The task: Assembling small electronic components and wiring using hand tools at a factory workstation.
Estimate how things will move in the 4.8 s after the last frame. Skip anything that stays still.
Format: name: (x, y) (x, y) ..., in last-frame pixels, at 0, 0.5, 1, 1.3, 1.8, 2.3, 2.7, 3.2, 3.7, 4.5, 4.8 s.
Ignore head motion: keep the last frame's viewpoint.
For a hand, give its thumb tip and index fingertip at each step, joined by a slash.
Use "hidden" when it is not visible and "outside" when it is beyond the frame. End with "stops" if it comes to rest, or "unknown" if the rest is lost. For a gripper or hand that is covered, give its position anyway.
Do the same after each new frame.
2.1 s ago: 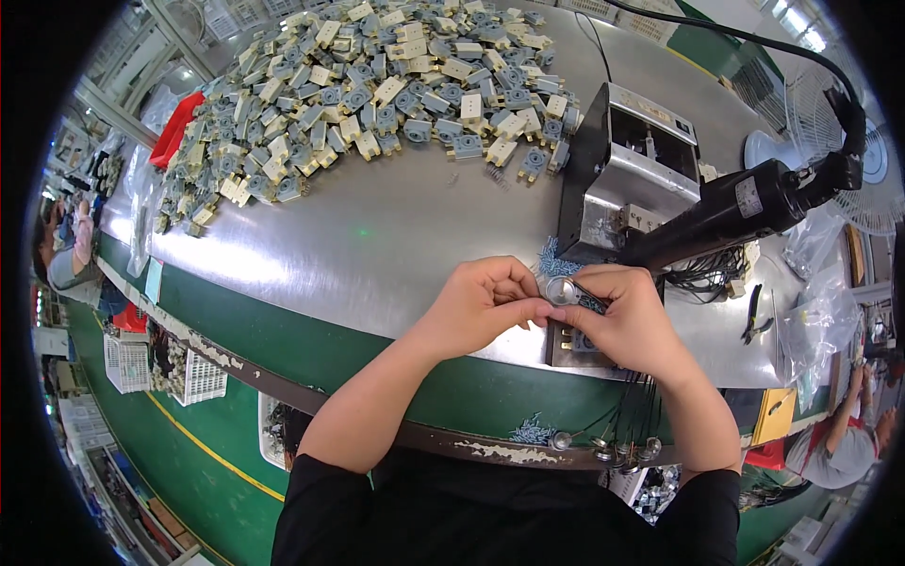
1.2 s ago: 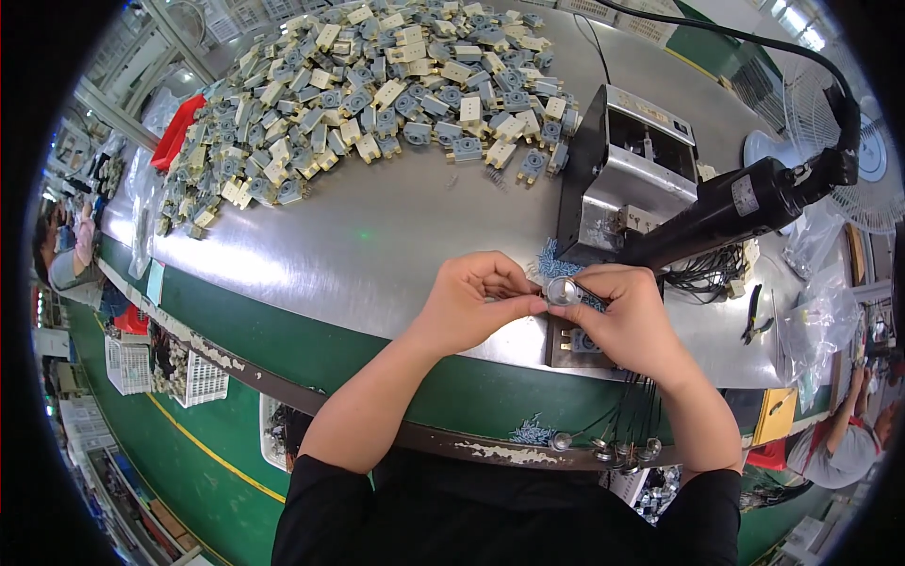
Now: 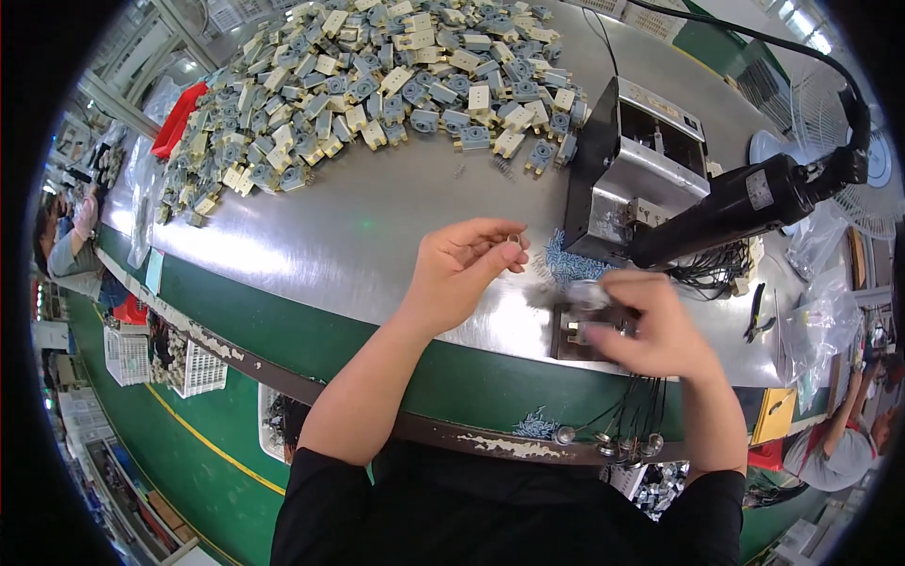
round metal capsule with black lead: (587, 296) (721, 319) (642, 302) (602, 322) (599, 335) stops
small metal coil spring: (515, 241) (592, 328) (590, 332) hidden hidden hidden hidden hidden hidden hidden hidden
left hand: (512, 246)/(520, 231) (584, 341)/(591, 321) (586, 349)/(594, 321) (600, 350)/(609, 300) (594, 351)/(597, 320) (595, 352)/(604, 321) stops
right hand: (593, 329)/(605, 315) (722, 345)/(702, 339) (667, 328)/(654, 323) (637, 334)/(630, 324) (628, 334)/(626, 328) (626, 337)/(625, 330) (629, 328)/(626, 322) (638, 315)/(631, 304) (625, 335)/(622, 328) (621, 330)/(640, 310) (775, 262)/(734, 168)

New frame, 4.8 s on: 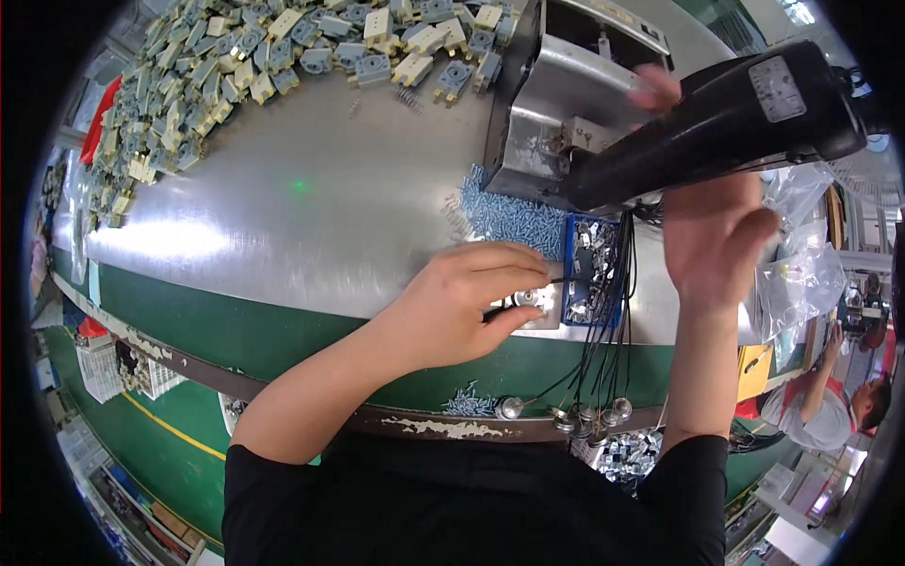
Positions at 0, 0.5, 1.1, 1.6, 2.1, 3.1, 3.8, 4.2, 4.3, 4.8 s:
black electric screwdriver: (724, 125) (767, 104) (759, 109) (749, 225) (724, 285) (792, 163) (745, 94) (768, 108) (765, 108) (754, 98)
right hand: (785, 221)/(714, 88) (865, 163)/(738, 16) (854, 159)/(721, 26) (866, 294)/(710, 62) (797, 392)/(696, 138) (877, 272)/(779, 51) (838, 144)/(706, 25) (862, 168)/(722, 25) (854, 165)/(728, 26) (853, 157)/(707, 35)

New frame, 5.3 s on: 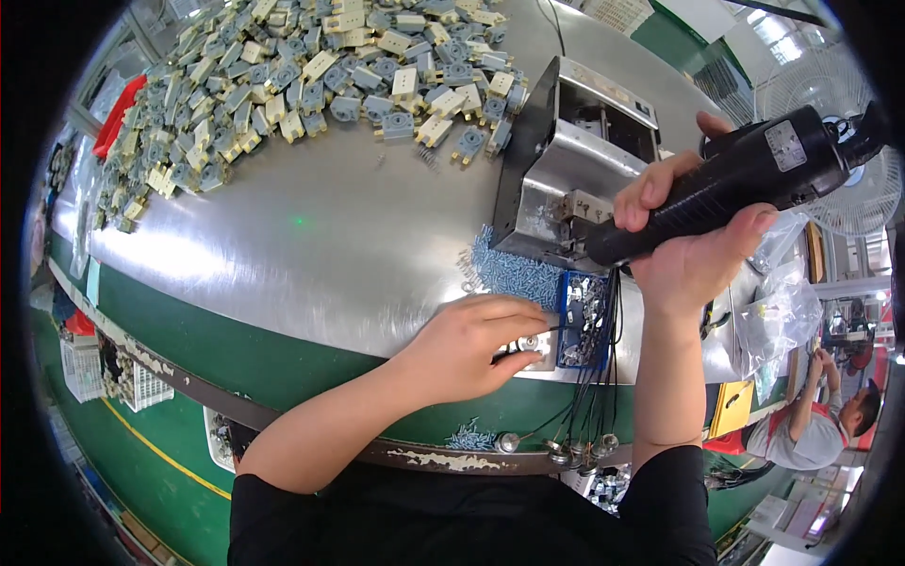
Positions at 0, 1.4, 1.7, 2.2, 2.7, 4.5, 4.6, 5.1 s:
black electric screwdriver: (724, 184) (619, 348) (626, 332) (610, 351) (603, 380) (722, 333) (727, 336) (715, 393)
round metal capsule with black lead: (526, 342) (517, 346) (517, 344) (511, 346) (518, 344) (527, 366) stops
left hand: (533, 359)/(542, 328) (532, 357)/(543, 327) (533, 357)/(540, 328) (535, 359)/(534, 333) (533, 354)/(543, 326) (546, 402)/(558, 348) (547, 403)/(556, 354) (384, 434)/(382, 435)
right hand: (791, 231)/(693, 112) (708, 447)/(636, 266) (724, 421)/(634, 251) (712, 418)/(626, 192) (734, 459)/(626, 314) (847, 330)/(787, 213) (849, 331)/(792, 220) (844, 365)/(797, 255)

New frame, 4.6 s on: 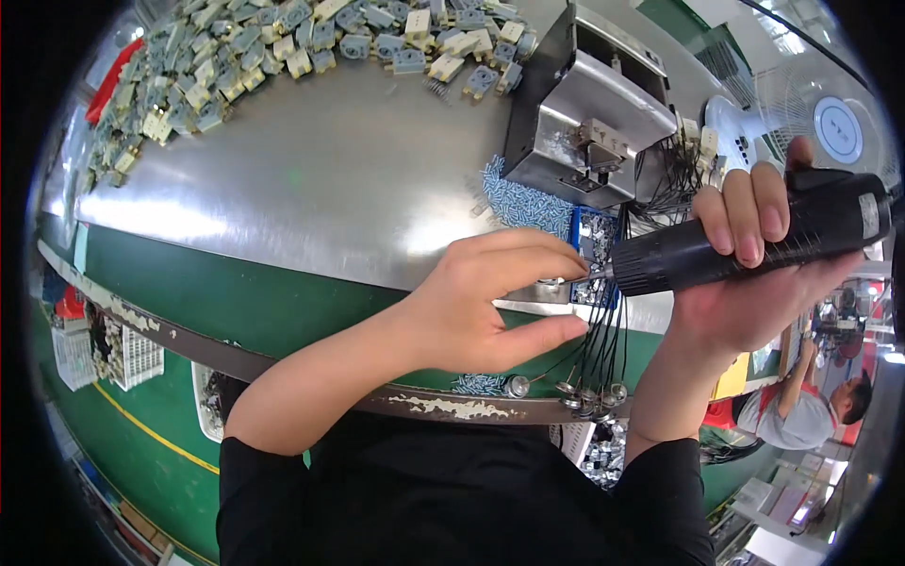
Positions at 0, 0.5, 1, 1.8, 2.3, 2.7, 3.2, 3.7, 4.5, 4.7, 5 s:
black electric screwdriver: (756, 233) (773, 296) (766, 197) (712, 116) stops
cutting pliers with dark and yellow handles: hidden hidden hidden (723, 283) (704, 295) (743, 355) (666, 374) (652, 353) (651, 356) (668, 355) (643, 336)
round metal capsule with black lead: (550, 283) (550, 283) (550, 283) (583, 274) (594, 305) (641, 318) (666, 307) (658, 306) (666, 313) (667, 312) (659, 301)
grey and cream switch housing: hidden (542, 275) (542, 275) (565, 275) (574, 306) (623, 326) (647, 320) (642, 320) (649, 325) (647, 326) hidden
left hand: (569, 329)/(579, 273) (392, 366)/(390, 365) (177, 416)/(171, 418) (535, 294)/(556, 258) (591, 309)/(561, 305) (646, 318)/(654, 336) (649, 285)/(670, 260) (652, 275)/(660, 242) (656, 277)/(671, 254) (657, 296)/(677, 265) (641, 258)/(659, 242)
right hand: (860, 249)/(799, 135) (861, 273)/(810, 146) (851, 222)/(743, 87) (740, 257)/(726, 253) (705, 308)/(711, 296) (760, 358)/(745, 350) (683, 395)/(671, 402) (656, 379)/(684, 371) (665, 379)/(689, 375) (690, 359)/(707, 359) (652, 367)/(664, 363)

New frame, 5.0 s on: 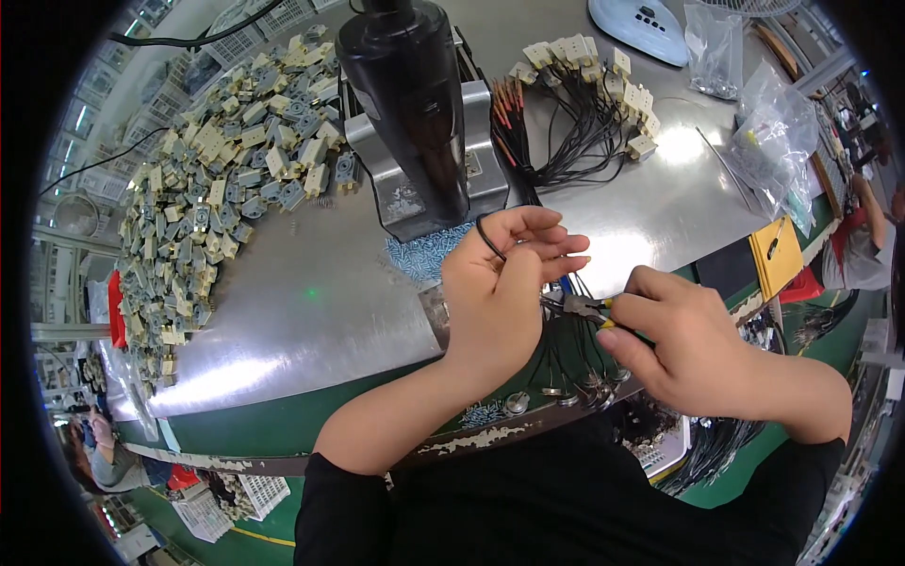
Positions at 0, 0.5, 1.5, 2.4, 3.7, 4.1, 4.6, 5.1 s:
cutting pliers with dark and yellow handles: (601, 311) (597, 299) (615, 316) (628, 317) (600, 332) (622, 324) stops
left hand: (535, 248)/(550, 217) (528, 237)/(544, 203) (547, 273)/(567, 229) (558, 274)/(579, 226) (551, 258)/(586, 238) (561, 270)/(583, 234) (565, 284)/(581, 245) (559, 263)/(570, 245)
right hand: (610, 347)/(630, 334) (608, 328)/(629, 320) (633, 330)/(650, 329) (642, 315)/(656, 314) (608, 358)/(639, 347) (632, 337)/(658, 332) (640, 326)/(662, 322) (640, 324)/(659, 316)

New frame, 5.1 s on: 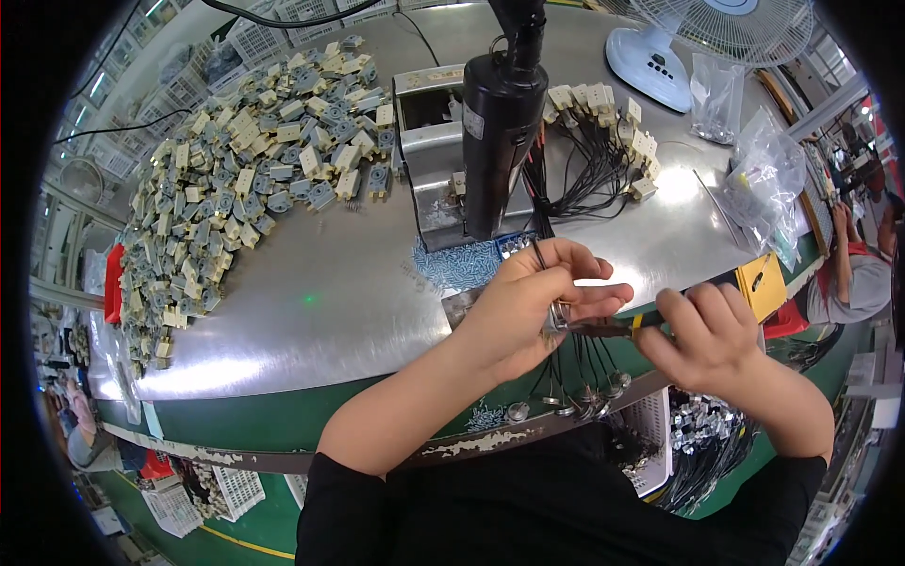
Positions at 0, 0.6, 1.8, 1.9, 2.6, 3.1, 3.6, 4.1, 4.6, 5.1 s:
black electric screwdriver: (499, 132) (499, 132) (499, 132) (499, 132) (499, 132) (499, 132) (499, 132) (499, 132) (518, 149) (470, 147)
cutting pliers with dark and yellow handles: (629, 325) (625, 322) (533, 383) (531, 379) (668, 246) (672, 245) (672, 245) (672, 245) hidden hidden
round metal capsule with black lead: (560, 314) (555, 309) (558, 291) (556, 292) (500, 289) (461, 275) (469, 318) (489, 310) (489, 313) (495, 318)
grey and cream switch housing: (553, 323) hidden hidden hidden (502, 298) (462, 285) (478, 315) (479, 319) (481, 320) hidden
left hand: (576, 278)/(587, 263) (572, 274)/(588, 263) (567, 263)/(584, 262) (564, 264)/(582, 265) (537, 301)/(527, 274) (464, 292)/(441, 258) (479, 335)/(464, 296) (500, 328)/(490, 299) (497, 323)/(490, 300) (504, 329)/(495, 304)
right hand: (642, 333)/(658, 327) (624, 346)/(651, 339) (550, 407)/(557, 395) (548, 403)/(556, 390) (676, 268)/(686, 260) (534, 294)/(522, 266) (531, 283)/(508, 264) (548, 288)/(531, 278) (639, 142)/(511, 80) (674, 100)/(479, 35)

